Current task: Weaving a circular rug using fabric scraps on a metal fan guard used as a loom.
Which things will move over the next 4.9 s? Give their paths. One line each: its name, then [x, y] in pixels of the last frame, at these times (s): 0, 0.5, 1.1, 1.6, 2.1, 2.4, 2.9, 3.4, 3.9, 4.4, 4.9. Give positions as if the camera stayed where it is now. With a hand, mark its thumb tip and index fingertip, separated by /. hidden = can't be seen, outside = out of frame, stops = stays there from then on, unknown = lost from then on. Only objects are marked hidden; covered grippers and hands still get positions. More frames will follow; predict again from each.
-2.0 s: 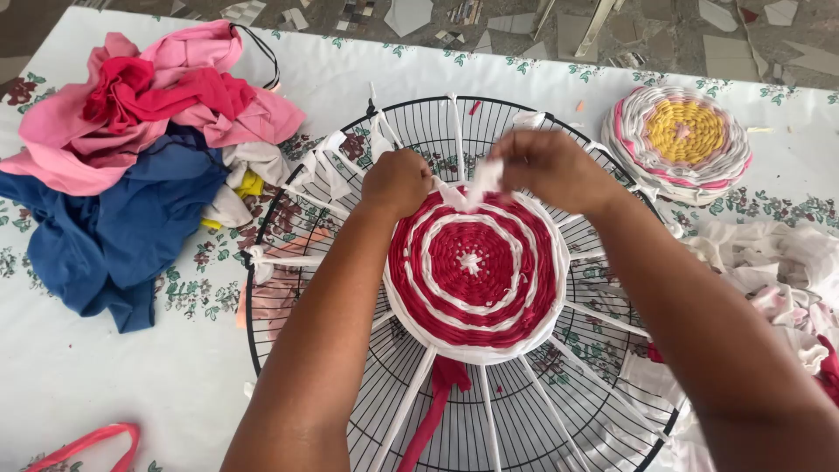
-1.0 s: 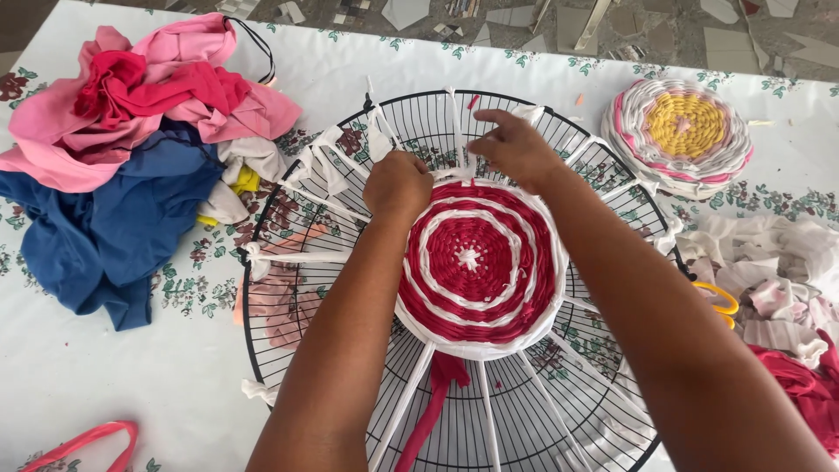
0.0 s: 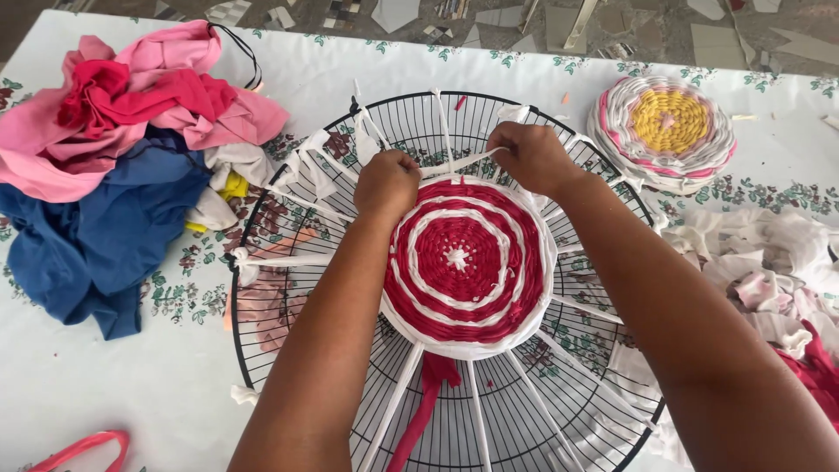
white fabric strip: [459, 164] [464, 172] [457, 168] [456, 171] [460, 172] [499, 166] [540, 178] [562, 155] [512, 173] [511, 176] [540, 183]
left hand: [412, 174]/[419, 172] [423, 178]/[426, 179] [437, 175]/[431, 178] [406, 177]/[408, 159] [405, 173]/[412, 177] [486, 167]/[496, 162] [490, 168]/[497, 170] [493, 174]/[495, 173] [491, 176]/[492, 174] [492, 176]/[489, 177] [495, 172]/[499, 177]
right hand: [500, 156]/[491, 149] [499, 174]/[495, 169] [481, 158]/[479, 160] [505, 173]/[492, 169] [516, 181]/[503, 176] [522, 177]/[507, 175] [581, 197]/[577, 184] [592, 153]/[590, 135] [535, 172]/[519, 163] [537, 183]/[525, 174] [587, 192]/[576, 190]

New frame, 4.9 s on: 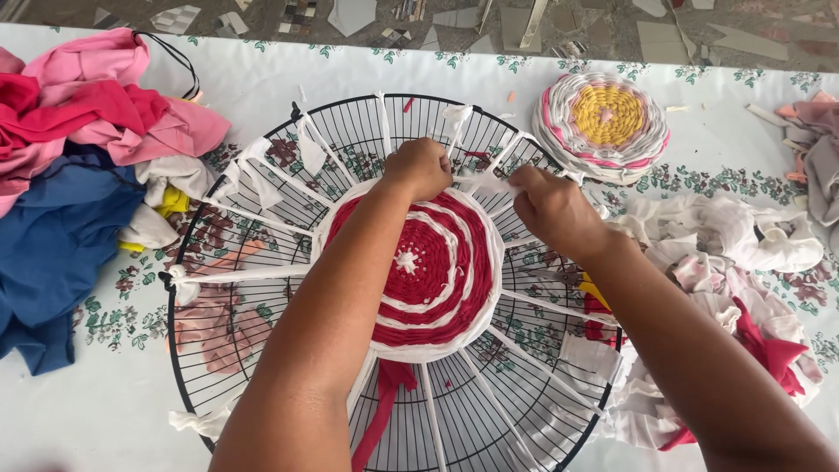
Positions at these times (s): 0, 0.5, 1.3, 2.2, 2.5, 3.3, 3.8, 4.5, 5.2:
white fabric strip: [484, 182] [499, 213] [495, 208] [499, 199] [498, 217] [521, 214] [524, 241] [496, 217] [508, 243]
left hand: [442, 175]/[447, 179] [454, 184]/[456, 190] [449, 185]/[459, 181] [454, 181]/[452, 187] [451, 200]/[454, 203] [480, 200]/[476, 202] [481, 203]/[477, 208] [485, 197]/[480, 204] [479, 201]/[478, 212]
right hand: [525, 189]/[515, 187] [527, 249]/[528, 241] [535, 232]/[531, 231] [542, 217]/[538, 220] [535, 239]/[527, 234] [547, 259]/[550, 231] [562, 285]/[556, 266] [510, 257]/[494, 239] [534, 281]/[515, 262]

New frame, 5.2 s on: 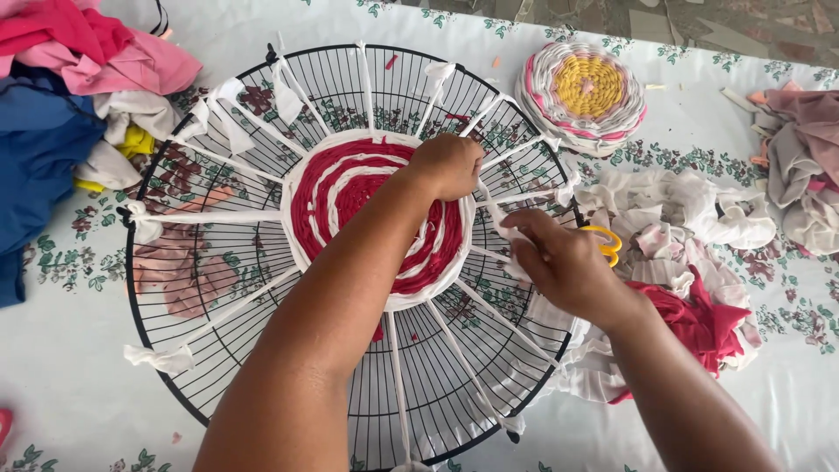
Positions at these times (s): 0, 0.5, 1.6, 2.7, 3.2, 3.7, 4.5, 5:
white fabric strip: [494, 210] [460, 262] [510, 266] [488, 255] [473, 266] [460, 286] [429, 297] [436, 296]
left hand: [467, 169]/[465, 180] [474, 178]/[481, 176] [475, 239]/[480, 240] [477, 242]/[475, 244] [436, 254]/[445, 250] [428, 276]/[435, 271] [404, 308]/[417, 294] [401, 330]/[425, 303]
right hand: [520, 245]/[503, 225] [454, 315]/[423, 310] [511, 293]/[536, 289] [464, 306]/[477, 281] [463, 295]/[453, 294] [452, 299]/[449, 303] [471, 295]/[452, 277] [470, 261]/[469, 260]

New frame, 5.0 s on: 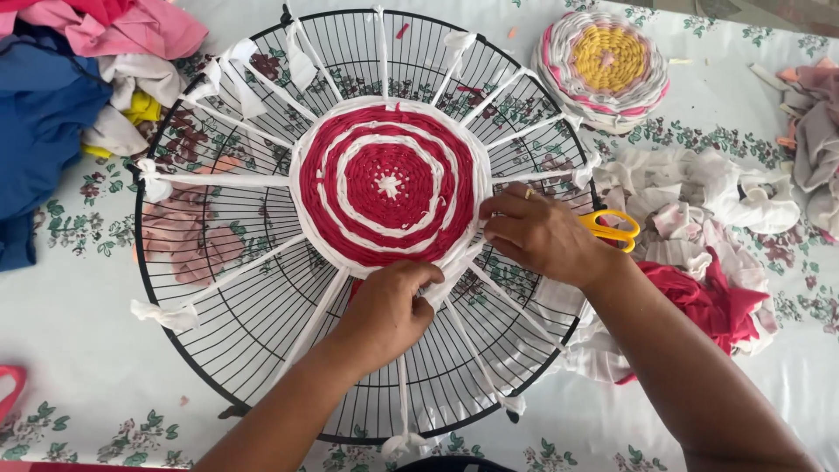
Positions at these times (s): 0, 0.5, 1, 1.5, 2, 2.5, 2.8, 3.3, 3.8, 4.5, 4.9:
white fabric strip: [454, 271] [449, 270] [445, 273] [440, 288] [441, 288] [449, 285] [452, 287] [443, 285] stops
left hand: [418, 303]/[442, 277] [422, 300]/[419, 272] [404, 296]/[417, 297] [412, 324]/[421, 319] [396, 315]/[403, 307] [405, 324]/[401, 323] [395, 316]/[395, 320] [391, 318]/[392, 322] [404, 323]/[404, 327] [387, 315]/[389, 314] [389, 314]/[398, 304]
right hand: [488, 237]/[488, 236] [486, 240]/[479, 237] [487, 242]/[483, 242] [480, 263]/[478, 262] [479, 266]/[481, 263] [492, 262]/[491, 261] [496, 268]/[496, 272] [503, 261]/[517, 250] [513, 224]/[514, 227] [528, 220]/[523, 229] [525, 153]/[523, 169]

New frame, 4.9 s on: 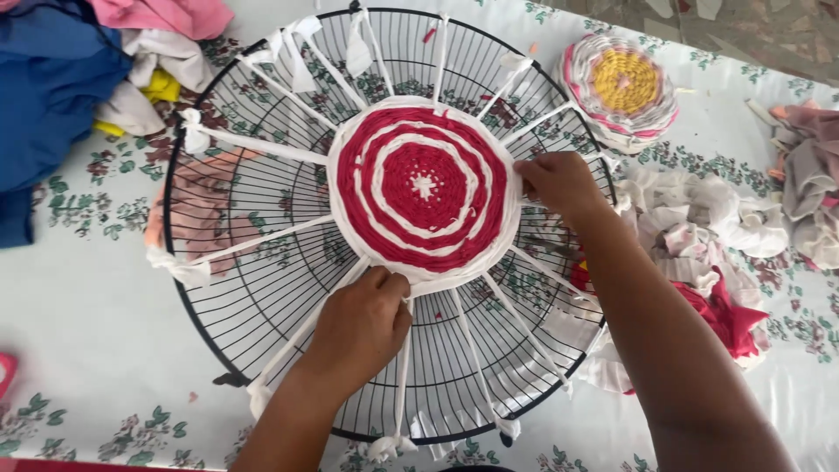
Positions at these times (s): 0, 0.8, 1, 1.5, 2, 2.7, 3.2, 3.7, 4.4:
white fabric strip: [443, 282] [395, 276] [392, 271] [378, 264] [374, 255] [376, 262] [366, 256] stops
left hand: [394, 307]/[403, 298] [368, 288]/[364, 245] [364, 278]/[370, 258] [360, 272]/[366, 250] [367, 275]/[368, 248] [375, 268]/[369, 267] [362, 270]/[348, 240] [367, 265]/[354, 248] [381, 264]/[378, 265]
right hand: [523, 161]/[521, 176] [527, 175]/[524, 185] [480, 192]/[472, 187] [402, 268]/[395, 263] [386, 263]/[383, 260] [388, 268]/[382, 264] [380, 257]/[370, 245] [377, 272]/[360, 248] [376, 258]/[361, 243]

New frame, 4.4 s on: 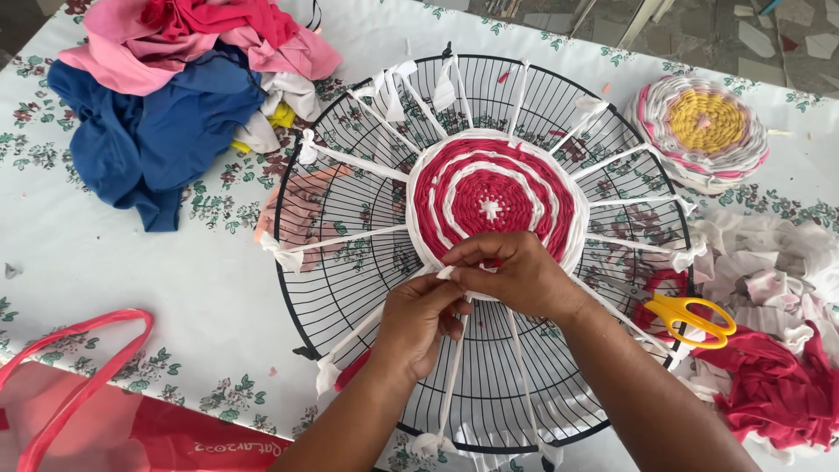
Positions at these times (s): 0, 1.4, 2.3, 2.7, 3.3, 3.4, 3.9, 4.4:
white fabric strip: [447, 274] [477, 287] [472, 283] [490, 276] [491, 280] [492, 276] [492, 278] [508, 293]
yellow-handled scissors: [673, 312] [673, 312] [673, 312] [673, 303] [751, 310] [751, 280] [618, 279] [571, 283]
left hand: [462, 285]/[459, 286] [458, 286]/[465, 280] [461, 285]/[463, 275] [482, 279]/[488, 263] [486, 278]/[494, 270] [485, 275]/[495, 268] [484, 277]/[491, 260] [501, 284]/[505, 281]
right hand: [458, 278]/[447, 263] [498, 291]/[477, 281] [685, 324]/[679, 274] [682, 319]/[689, 268] [779, 326]/[767, 288] [803, 302]/[767, 257] [664, 311]/[610, 258] [620, 327]/[576, 271]

